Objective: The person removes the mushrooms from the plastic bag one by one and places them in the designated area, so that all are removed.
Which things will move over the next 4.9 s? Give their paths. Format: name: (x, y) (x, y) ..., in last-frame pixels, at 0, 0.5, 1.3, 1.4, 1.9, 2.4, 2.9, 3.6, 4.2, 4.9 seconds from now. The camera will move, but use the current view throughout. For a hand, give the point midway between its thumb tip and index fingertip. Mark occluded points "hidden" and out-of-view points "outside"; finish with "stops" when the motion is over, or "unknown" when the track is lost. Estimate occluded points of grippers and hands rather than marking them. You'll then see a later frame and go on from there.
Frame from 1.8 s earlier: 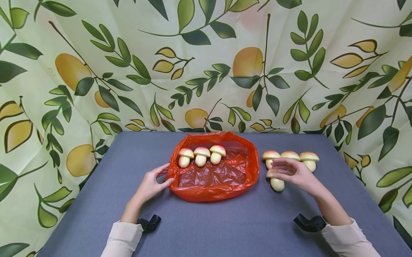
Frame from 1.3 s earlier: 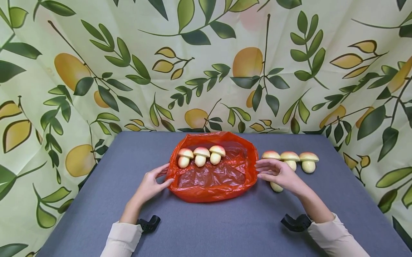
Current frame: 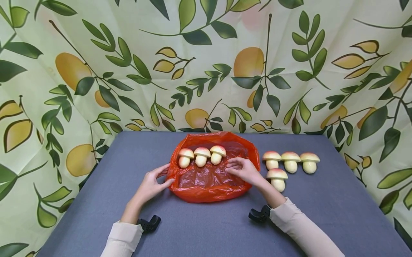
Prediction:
toy mushroom with red-tinted cap: (217, 154) (217, 154) (217, 154) (217, 154) (217, 154) (217, 155) (218, 156) (217, 157) (217, 161) (222, 167)
right hand: (229, 167) (226, 164) (225, 157) (225, 156) (221, 156) (220, 156) (221, 157) (221, 159) (221, 164) (227, 170)

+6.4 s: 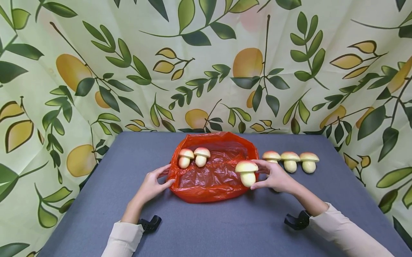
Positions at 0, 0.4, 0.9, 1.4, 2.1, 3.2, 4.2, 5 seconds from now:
toy mushroom with red-tinted cap: (247, 173) (254, 172) (261, 171) (270, 170) (282, 169) (294, 172) (297, 176) (296, 179)
right hand: (253, 176) (261, 175) (268, 175) (278, 174) (286, 172) (303, 176) (305, 180) (304, 183)

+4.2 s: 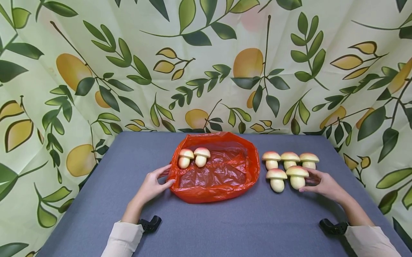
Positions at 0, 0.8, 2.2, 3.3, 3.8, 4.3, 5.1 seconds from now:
right hand: (305, 180) (304, 183) (309, 174) (277, 170) (256, 171) (243, 171) (222, 170)

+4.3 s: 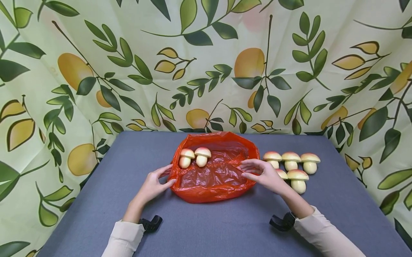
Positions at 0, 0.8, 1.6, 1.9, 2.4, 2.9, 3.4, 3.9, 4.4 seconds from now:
right hand: (244, 171) (223, 170) (213, 166) (212, 163) (208, 159) stops

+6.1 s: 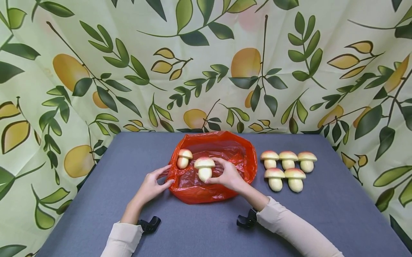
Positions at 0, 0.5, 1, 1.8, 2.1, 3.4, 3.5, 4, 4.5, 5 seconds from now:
toy mushroom with red-tinted cap: (205, 168) (211, 173) (219, 173) (235, 174) (240, 175) (266, 172) (267, 172) (277, 171) (285, 171) (293, 170)
right hand: (209, 171) (216, 175) (225, 176) (242, 176) (246, 178) (274, 175) (277, 175) (285, 174) (294, 174) (300, 173)

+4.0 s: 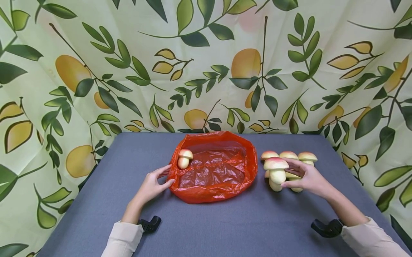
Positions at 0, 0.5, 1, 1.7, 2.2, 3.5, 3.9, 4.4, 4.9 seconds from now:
toy mushroom with red-tinted cap: (277, 170) (285, 170) (293, 169) (305, 168) (312, 170) (317, 177) stops
right hand: (286, 173) (295, 174) (300, 173) (313, 171) (321, 174) (326, 180) (325, 183) (324, 182) unknown

